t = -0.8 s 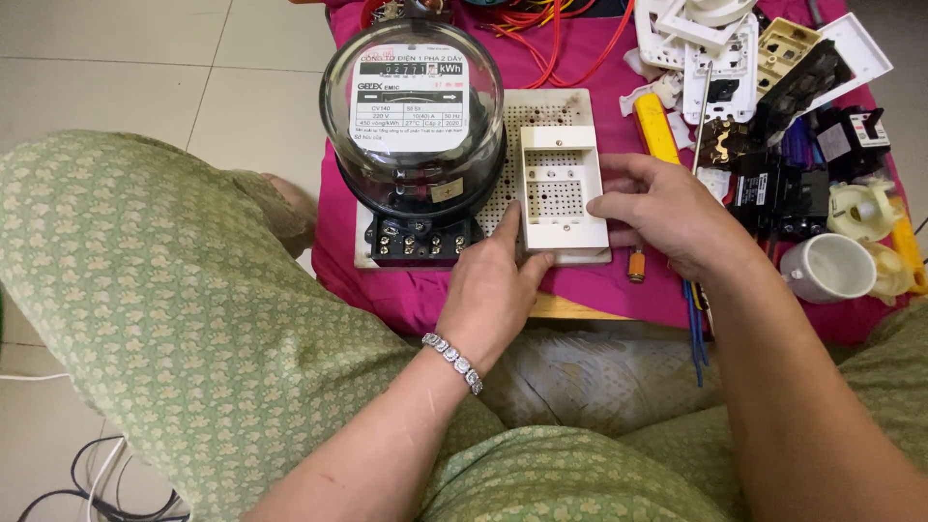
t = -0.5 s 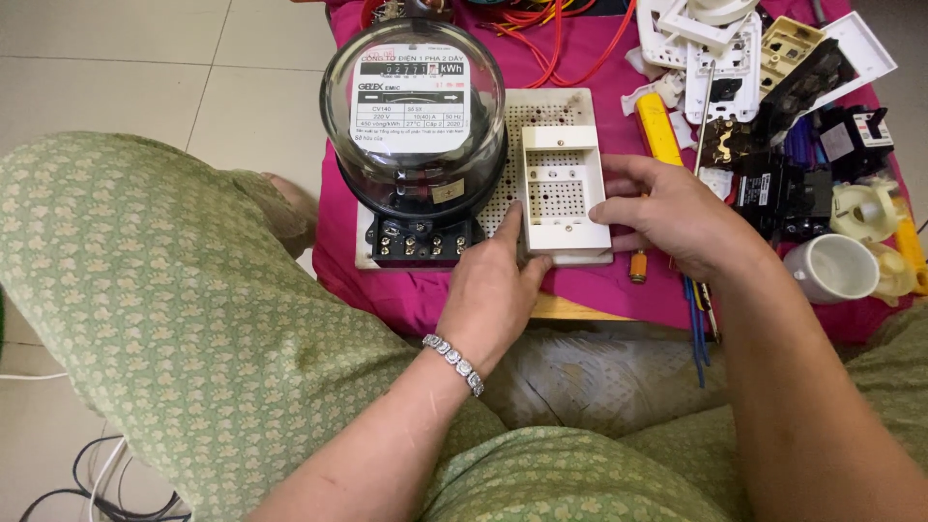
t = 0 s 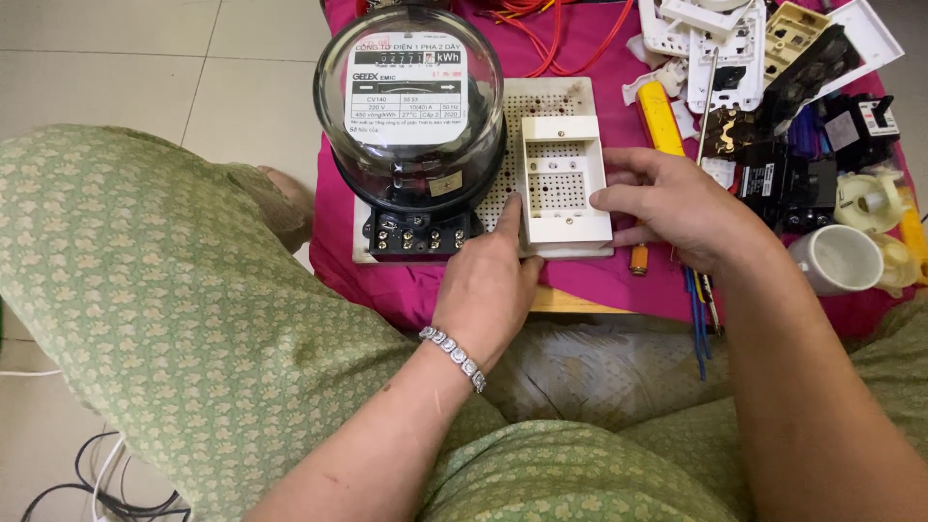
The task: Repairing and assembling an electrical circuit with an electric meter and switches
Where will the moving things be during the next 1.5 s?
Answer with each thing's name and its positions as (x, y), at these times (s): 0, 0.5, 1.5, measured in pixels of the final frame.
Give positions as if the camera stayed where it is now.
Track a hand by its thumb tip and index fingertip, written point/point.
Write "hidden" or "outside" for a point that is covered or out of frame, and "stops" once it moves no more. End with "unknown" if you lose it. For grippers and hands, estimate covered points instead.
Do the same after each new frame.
left hand: (537, 267)/(513, 200) (539, 259)/(514, 201) (560, 242)/(514, 174)

